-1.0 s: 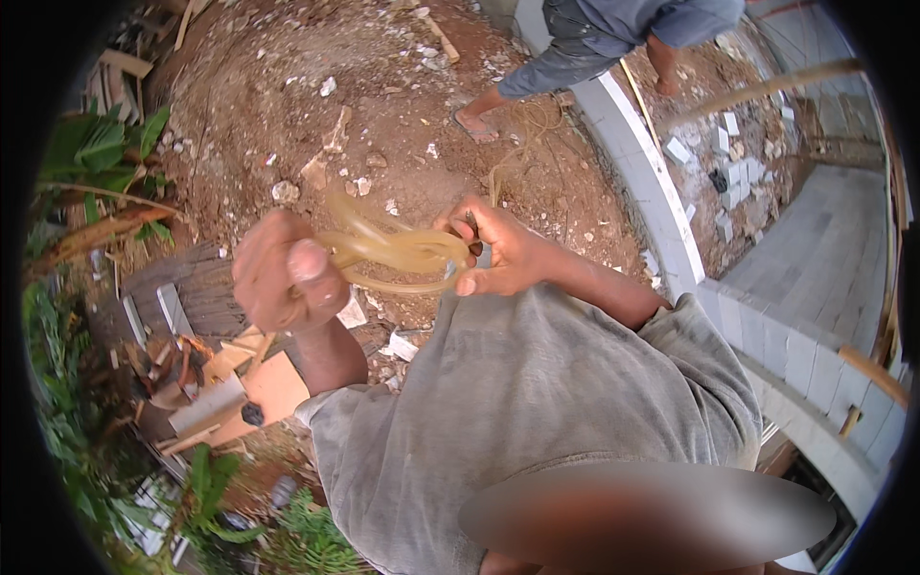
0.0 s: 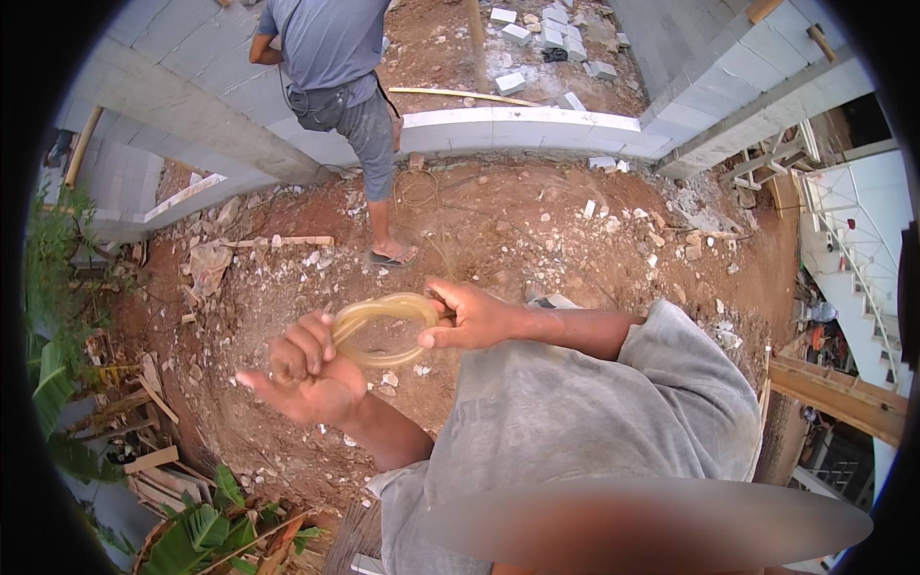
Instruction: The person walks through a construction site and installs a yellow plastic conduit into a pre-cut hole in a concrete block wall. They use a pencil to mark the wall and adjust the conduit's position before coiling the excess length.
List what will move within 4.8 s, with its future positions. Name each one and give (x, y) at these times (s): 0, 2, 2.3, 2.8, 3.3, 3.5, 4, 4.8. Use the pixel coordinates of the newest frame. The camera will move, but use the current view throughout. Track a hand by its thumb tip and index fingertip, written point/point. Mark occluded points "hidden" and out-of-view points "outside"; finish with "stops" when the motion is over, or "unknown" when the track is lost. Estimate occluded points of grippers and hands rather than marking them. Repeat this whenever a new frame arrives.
yellow translucent plastic hose: (385, 328) (439, 293) (446, 282) (715, 258) (734, 573) (765, 414) (733, 447) (726, 533)
small pencil: (436, 300) (472, 238) (497, 242) hidden hidden hidden hidden hidden
right hand: (418, 343)/(430, 314) (456, 275)/(489, 247) (473, 274)/(505, 259) (746, 316)/(713, 275) outside/(747, 574) (762, 425)/(758, 419) (737, 458)/(736, 455) outside

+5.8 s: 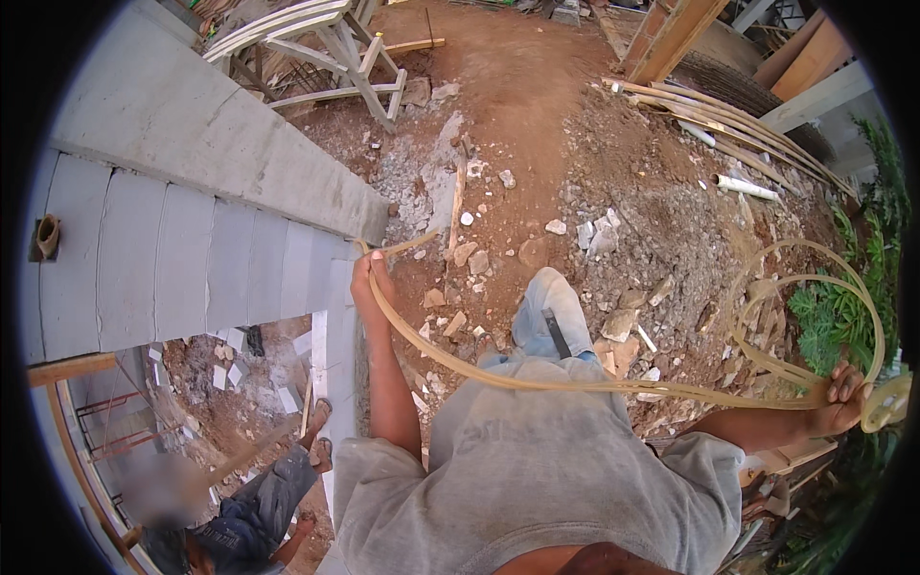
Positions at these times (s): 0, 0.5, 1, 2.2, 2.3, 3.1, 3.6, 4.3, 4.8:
yellow translucent plastic hose: (819, 377) (713, 21) outside (377, 36) (376, 40) (313, 46) (337, 14) (312, 27) (317, 24)
small pencil: hidden hidden hidden hidden hidden outside (334, 6) (314, 10) (304, 17)
left hand: (378, 256)/(381, 255) (417, 178)/(411, 186) (381, 106)/(382, 116) (402, 27)/(385, 49) (377, 32)/(375, 42) (309, 42)/(311, 51) (326, 13)/(336, 17) (303, 32)/(296, 42) (309, 25)/(304, 30)
right hand: (863, 390)/(850, 398) (767, 37)/(761, 39) outside (392, 29)/(387, 35) (397, 35)/(389, 36) outside (335, 1)/(330, 12) (312, 18)/(317, 13) (306, 23)/(308, 18)

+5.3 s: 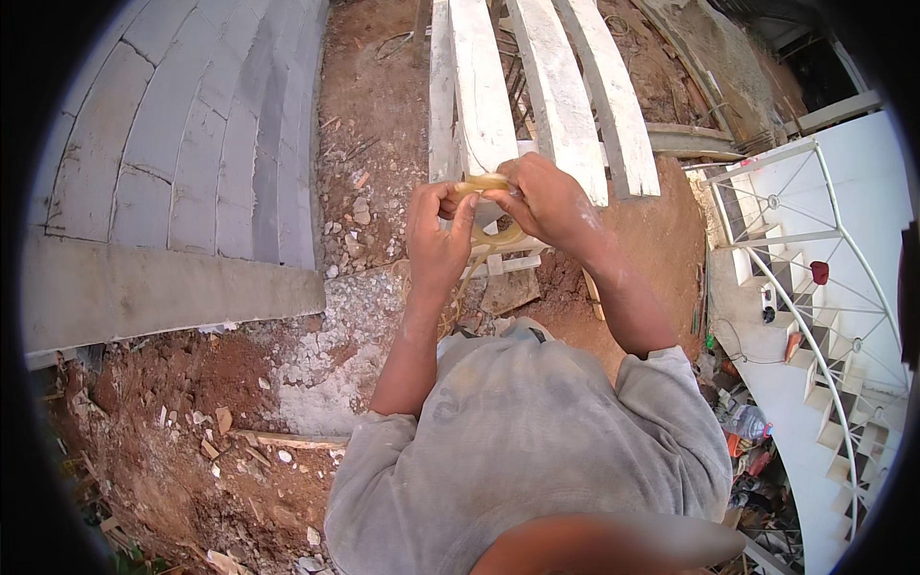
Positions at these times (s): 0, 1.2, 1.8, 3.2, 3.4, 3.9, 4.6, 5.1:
yellow translucent plastic hose: (489, 204) (505, 201) (504, 199) (500, 204) (487, 194) (495, 186) (502, 170) (477, 189)
small pencil: hidden hidden hidden hidden (552, 232) (563, 235) (569, 258) (571, 271)
left hand: (473, 199)/(458, 187) (481, 199)/(480, 170) (467, 206)/(465, 179) (463, 214)/(459, 191) (464, 211)/(462, 188) (468, 213)/(456, 187) (492, 157)/(471, 156) (462, 340)/(453, 346)
right hand: (491, 199)/(506, 180) (521, 208)/(539, 210) (524, 209)/(536, 223) (517, 228)/(538, 233) (523, 217)/(539, 222) (531, 223)/(544, 230) (511, 171)/(531, 172) (558, 275)/(555, 273)

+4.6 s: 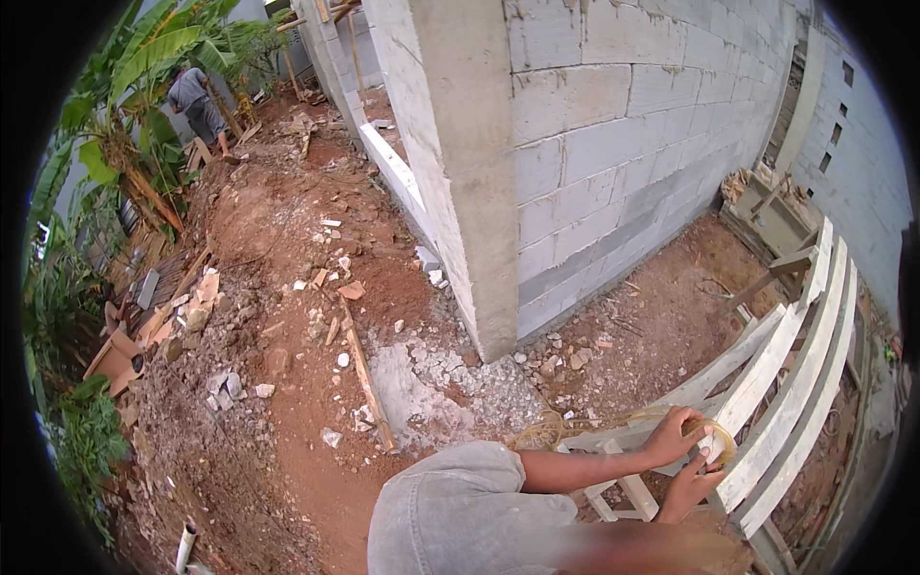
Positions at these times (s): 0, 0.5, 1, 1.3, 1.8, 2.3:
yellow translucent plastic hose: (712, 440) (692, 435) stops
small pencil: (665, 525) (651, 535) (532, 528) (433, 534) (272, 528) hidden
left hand: (706, 430)/(696, 417) (526, 493)/(514, 488) (414, 545)/(409, 545) (384, 546)/(360, 548) (345, 544)/(343, 550) (280, 536)/(283, 543)
right hand: (708, 447)/(709, 461) (645, 528)/(642, 526) (524, 530)/(525, 521) (425, 538)/(422, 528) (268, 530)/(274, 525) (405, 515)/(414, 510)

